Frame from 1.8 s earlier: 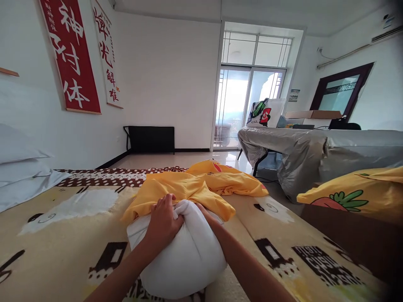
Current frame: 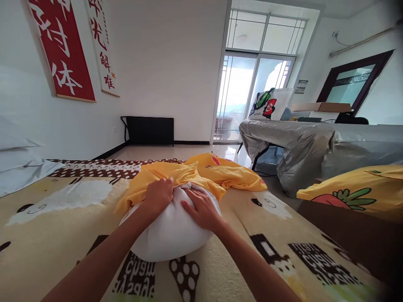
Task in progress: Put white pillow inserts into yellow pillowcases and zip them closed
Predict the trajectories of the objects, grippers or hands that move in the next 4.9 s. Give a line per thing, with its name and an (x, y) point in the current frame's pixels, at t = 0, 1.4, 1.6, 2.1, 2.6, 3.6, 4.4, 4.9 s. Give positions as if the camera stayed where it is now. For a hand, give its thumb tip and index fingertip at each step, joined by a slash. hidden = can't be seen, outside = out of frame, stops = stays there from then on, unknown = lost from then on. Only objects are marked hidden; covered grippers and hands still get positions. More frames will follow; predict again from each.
white pillow insert: (171, 225) (175, 226) (175, 227) (177, 214) (188, 206) (159, 209) (182, 201) (180, 197)
yellow rabbit-print pillowcase: (170, 179) (175, 179) (173, 180) (173, 177) (173, 176) (122, 176) (133, 178) (127, 194)
left hand: (169, 186)/(170, 185) (157, 206)/(160, 195) (153, 205)/(157, 196) (152, 192)/(153, 192) (158, 201)/(154, 212) (159, 157)/(162, 165) (167, 180)/(167, 184) (200, 202)/(196, 211)
right hand: (182, 200)/(180, 194) (198, 201)/(196, 193) (186, 232)/(176, 220) (157, 234)/(168, 204) (172, 202)/(173, 192) (179, 186)/(175, 180) (183, 199)/(187, 186) unknown

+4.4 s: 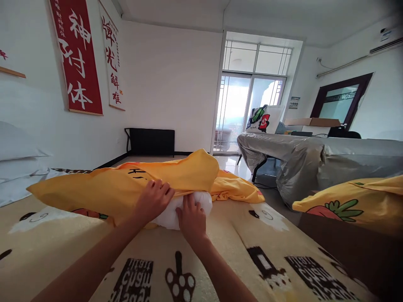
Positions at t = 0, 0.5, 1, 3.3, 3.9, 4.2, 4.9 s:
white pillow insert: (179, 210) (177, 206) (174, 201) (127, 245) (140, 233) (163, 235) (128, 240)
yellow rabbit-print pillowcase: (135, 186) (131, 199) (85, 200) (129, 177) (110, 184) (115, 189) (108, 191)
left hand: (166, 189)/(165, 193) (193, 207)/(190, 217) (163, 190)/(161, 197) (178, 190)/(169, 202) (160, 198)/(142, 211) (169, 219)/(143, 236) (180, 258)/(183, 247)

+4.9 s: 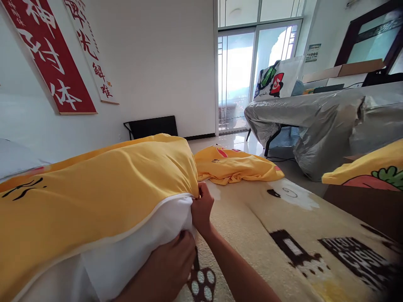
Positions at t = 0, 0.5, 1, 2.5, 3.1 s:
white pillow insert: (129, 252) (125, 210) (140, 199) (169, 188) (172, 199)
yellow rabbit-print pillowcase: (94, 201) (95, 240) (106, 237) (149, 246) (145, 284)
left hand: (193, 263)/(194, 249) (154, 218)/(162, 216) (170, 216)/(170, 217) (118, 199)/(95, 207) (104, 210)/(94, 219)
right hand: (192, 197)/(193, 193) (188, 201)/(189, 198) (192, 196)/(192, 194) (194, 192)/(211, 199) (221, 191)/(226, 188)

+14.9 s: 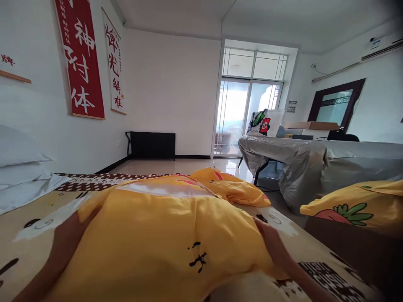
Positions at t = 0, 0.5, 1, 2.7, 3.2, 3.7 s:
white pillow insert: (165, 190) (167, 214) (175, 205) (151, 205) (160, 226) (202, 221)
yellow rabbit-print pillowcase: (167, 239) (174, 258) (173, 264) (157, 272) (171, 257) (170, 212)
left hand: (102, 213)/(95, 224) (111, 242)/(119, 227) (133, 207)/(118, 220) (111, 192)/(101, 209) (120, 222)/(115, 238) (190, 225)/(195, 225)
right hand: (243, 225)/(239, 230) (239, 233)/(230, 222) (211, 213)/(218, 215) (209, 200)/(220, 207) (207, 220)/(206, 215) (219, 204)/(212, 205)

